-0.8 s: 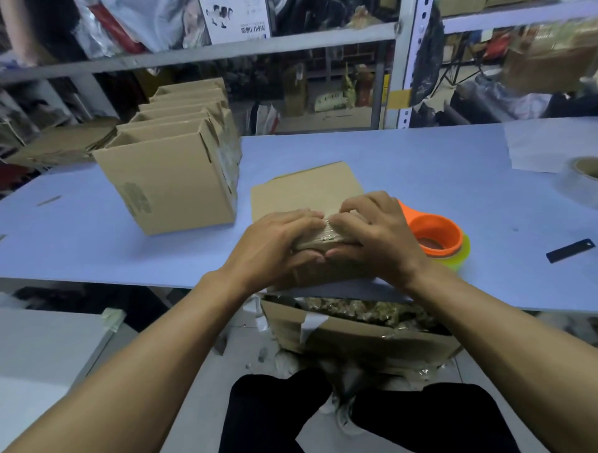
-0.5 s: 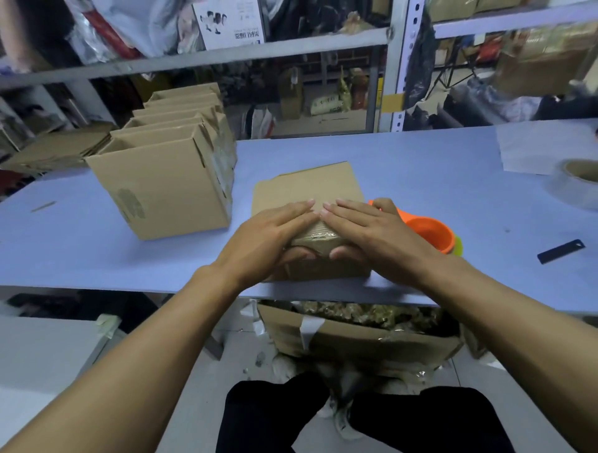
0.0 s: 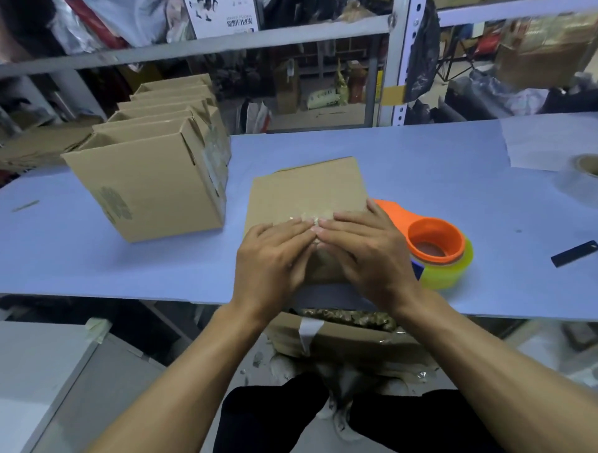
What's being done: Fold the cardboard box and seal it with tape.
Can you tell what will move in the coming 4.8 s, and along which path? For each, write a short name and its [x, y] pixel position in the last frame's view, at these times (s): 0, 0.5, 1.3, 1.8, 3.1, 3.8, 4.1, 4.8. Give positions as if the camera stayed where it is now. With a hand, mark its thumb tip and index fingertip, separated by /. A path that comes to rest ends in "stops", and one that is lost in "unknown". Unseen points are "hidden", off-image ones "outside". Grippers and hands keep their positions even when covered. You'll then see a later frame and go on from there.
brown cardboard box: [308, 219] [312, 216] [310, 217] [309, 218] [330, 150] [281, 209] [279, 185] [279, 155]
left hand: [312, 236]/[318, 227] [312, 262]/[299, 205] [310, 249]/[298, 202] [310, 250]/[290, 199] [236, 145]/[247, 160] [238, 235]/[243, 236] [244, 217]/[240, 202] [252, 202]/[249, 207]
right hand: [323, 235]/[318, 229] [318, 250]/[324, 217] [316, 256]/[321, 207] [322, 250]/[330, 208] [356, 182]/[400, 110] [321, 236]/[324, 219] [318, 206]/[325, 196] [327, 176]/[342, 166]

